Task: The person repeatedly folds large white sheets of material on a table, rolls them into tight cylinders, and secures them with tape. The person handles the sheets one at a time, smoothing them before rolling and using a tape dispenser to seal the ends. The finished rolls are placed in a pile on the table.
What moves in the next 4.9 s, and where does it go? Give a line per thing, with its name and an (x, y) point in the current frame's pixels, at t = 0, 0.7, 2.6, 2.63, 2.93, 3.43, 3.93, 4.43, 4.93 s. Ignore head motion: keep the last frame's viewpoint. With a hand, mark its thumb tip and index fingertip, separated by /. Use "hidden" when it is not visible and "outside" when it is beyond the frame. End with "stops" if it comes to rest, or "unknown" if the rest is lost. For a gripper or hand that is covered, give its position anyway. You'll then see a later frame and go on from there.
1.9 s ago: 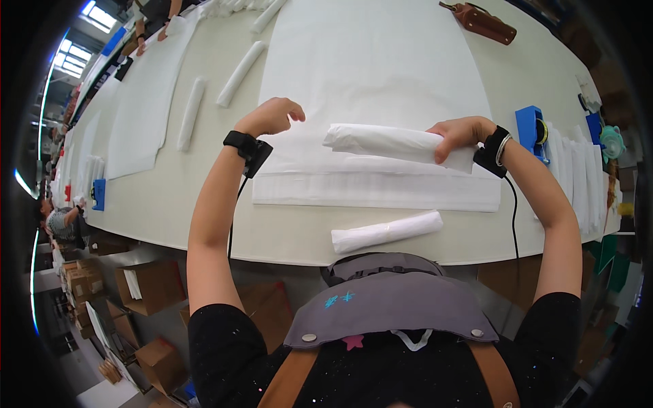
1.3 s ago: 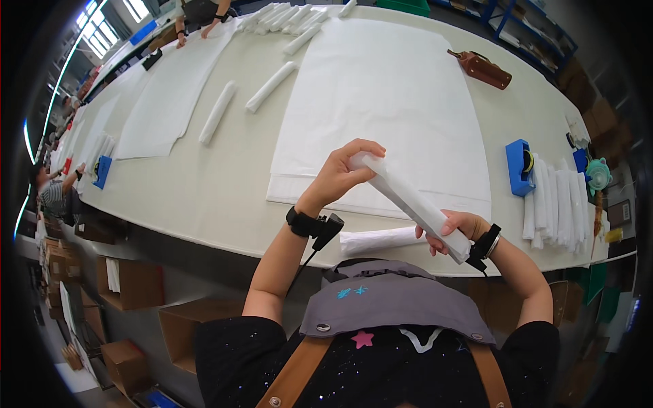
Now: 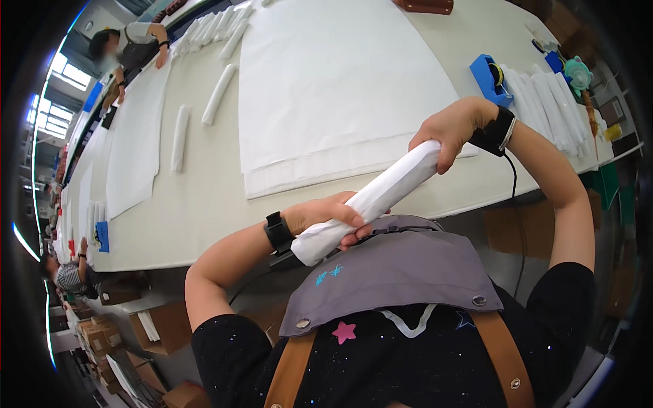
rolled white sheet: (369, 202) (423, 165) (471, 148) (473, 148) (465, 162) (415, 163) (407, 170) (413, 168) (416, 164)
left hand: (364, 226)/(386, 217) (426, 209)/(418, 173) (456, 197)/(441, 162) (457, 197)/(443, 161) (452, 210)/(440, 183) (440, 209)/(425, 195) (437, 214)/(420, 199) (442, 211)/(425, 195) (443, 206)/(425, 191)
right hand: (442, 174)/(419, 165) (441, 96)/(427, 92) (502, 99)/(491, 84) (501, 99)/(489, 83) (486, 110)/(477, 113) (510, 87)/(507, 88) (491, 91)/(492, 95) (494, 87)/(493, 91) (501, 102)/(505, 100)

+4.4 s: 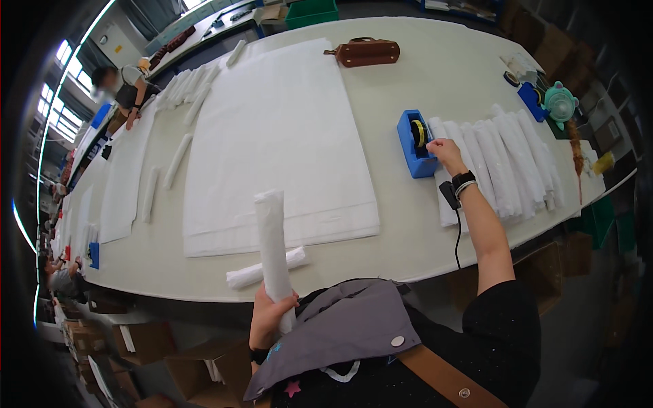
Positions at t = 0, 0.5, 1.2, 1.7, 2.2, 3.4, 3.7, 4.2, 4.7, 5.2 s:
rolled white sheet: (273, 257) (276, 254) (255, 233) (213, 240) (197, 230) (216, 258) (240, 272) (236, 283) (219, 266) (216, 266)
left hand: (294, 298)/(287, 281) (295, 294)/(287, 277) (272, 265)/(268, 246) (225, 272)/(224, 249) (210, 263)/(212, 239) (224, 292)/(235, 264) (223, 298)/(226, 280) (203, 297)/(205, 280) (167, 252)/(171, 238) (164, 249)/(170, 249)
right hand: (427, 146)/(428, 150) (434, 164)/(443, 159) (321, 207)/(324, 194) (211, 234)/(217, 221) (195, 229)/(200, 218) (229, 285)/(188, 255) (263, 266)/(241, 256) (285, 299)/(271, 275) (278, 297)/(271, 267) (274, 297)/(269, 267)

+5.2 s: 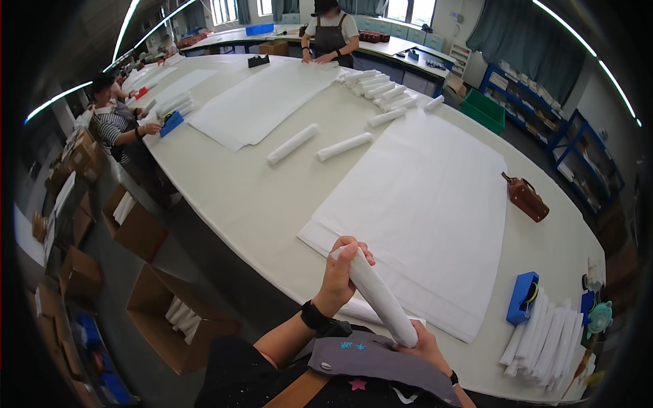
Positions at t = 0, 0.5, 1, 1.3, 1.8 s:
rolled white sheet: (379, 296) (379, 292) (483, 301) (554, 340) (575, 345)
left hand: (354, 243)/(355, 247) (348, 232)/(351, 242) (329, 244)/(331, 242) (314, 269)/(305, 258) (313, 283)/(304, 273)
right hand: (392, 349)/(403, 322) (392, 344)/(396, 325) (458, 337)/(467, 329) (526, 366)/(538, 365) (563, 370)/(577, 365)

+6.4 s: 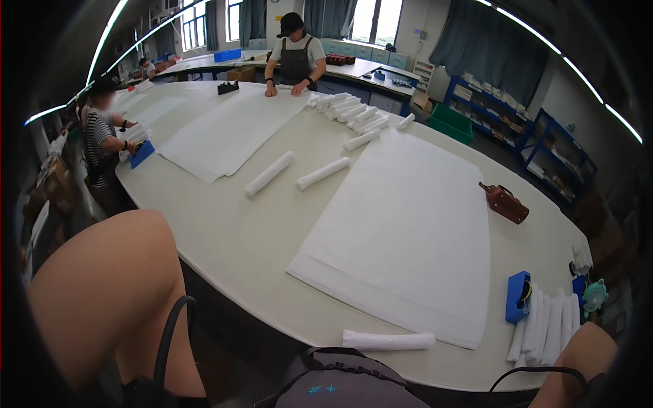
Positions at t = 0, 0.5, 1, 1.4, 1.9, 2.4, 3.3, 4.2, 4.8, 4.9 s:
rolled white sheet: (389, 342) (389, 342) (389, 342) (389, 342) (389, 342) (389, 342) (371, 350) stops
stack of white sheets: (406, 230) (406, 230) (406, 230) (405, 232) (410, 233) (401, 242) stops
right hand: (490, 236)/(511, 144) (500, 233)/(520, 155) (581, 313)/(597, 283) (432, 325)/(442, 303) (445, 315)/(441, 307) (446, 328)/(450, 317) (392, 355)/(393, 352) (401, 293)/(407, 289) stops

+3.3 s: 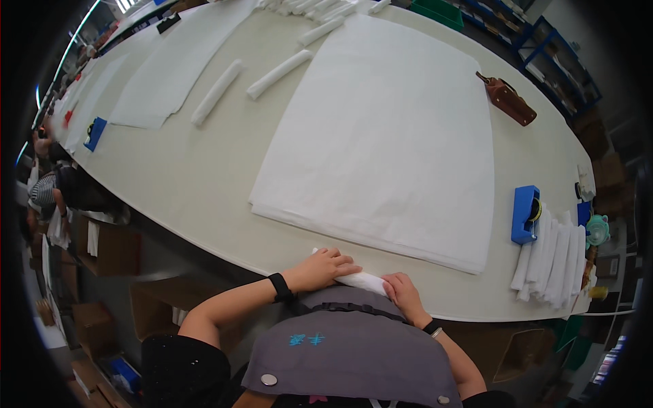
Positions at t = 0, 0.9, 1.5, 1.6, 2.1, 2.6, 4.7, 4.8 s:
large white sheet: (388, 141) (389, 133) (387, 130) (386, 129) (399, 117) (401, 104) (405, 101) (400, 107)
left hand: (336, 276)/(361, 268) (369, 234)/(377, 219) (374, 232)/(379, 220) (374, 229)/(376, 220) (327, 200)/(331, 191) (304, 167)/(309, 153) (295, 151)/(300, 137) (291, 152)/(297, 134)
right hand: (384, 285)/(385, 280) (388, 207)/(394, 201) (389, 203)/(395, 202) (386, 204)/(394, 202) (454, 237)/(456, 230) (467, 225)/(464, 217) (477, 199)/(474, 188) (473, 207)/(471, 196)

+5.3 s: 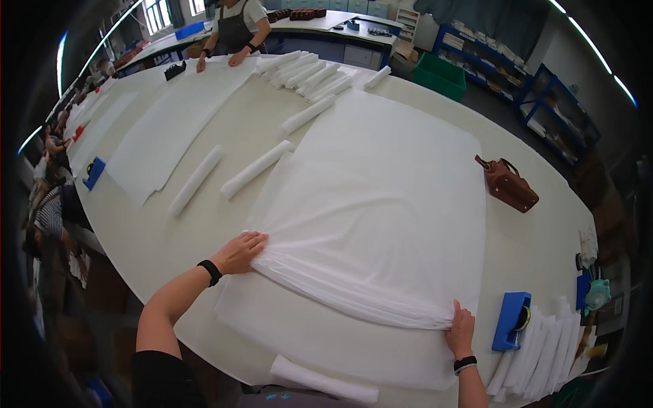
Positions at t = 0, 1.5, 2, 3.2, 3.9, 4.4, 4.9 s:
large white sheet: (367, 240) (343, 304) (346, 303) (344, 302) (337, 307) (340, 302) (371, 318)
left hand: (255, 260)/(265, 243) (253, 272)/(255, 251) (262, 275)/(257, 262) (260, 258)/(251, 246) (233, 300)/(244, 304) (296, 289)/(301, 280) (340, 316)/(360, 309)
right hand: (451, 327)/(454, 307) (303, 316)/(325, 272) (305, 316)/(327, 273) (303, 315)/(323, 273) (301, 315)/(322, 273) (301, 313)/(318, 274) (323, 361)/(324, 342)

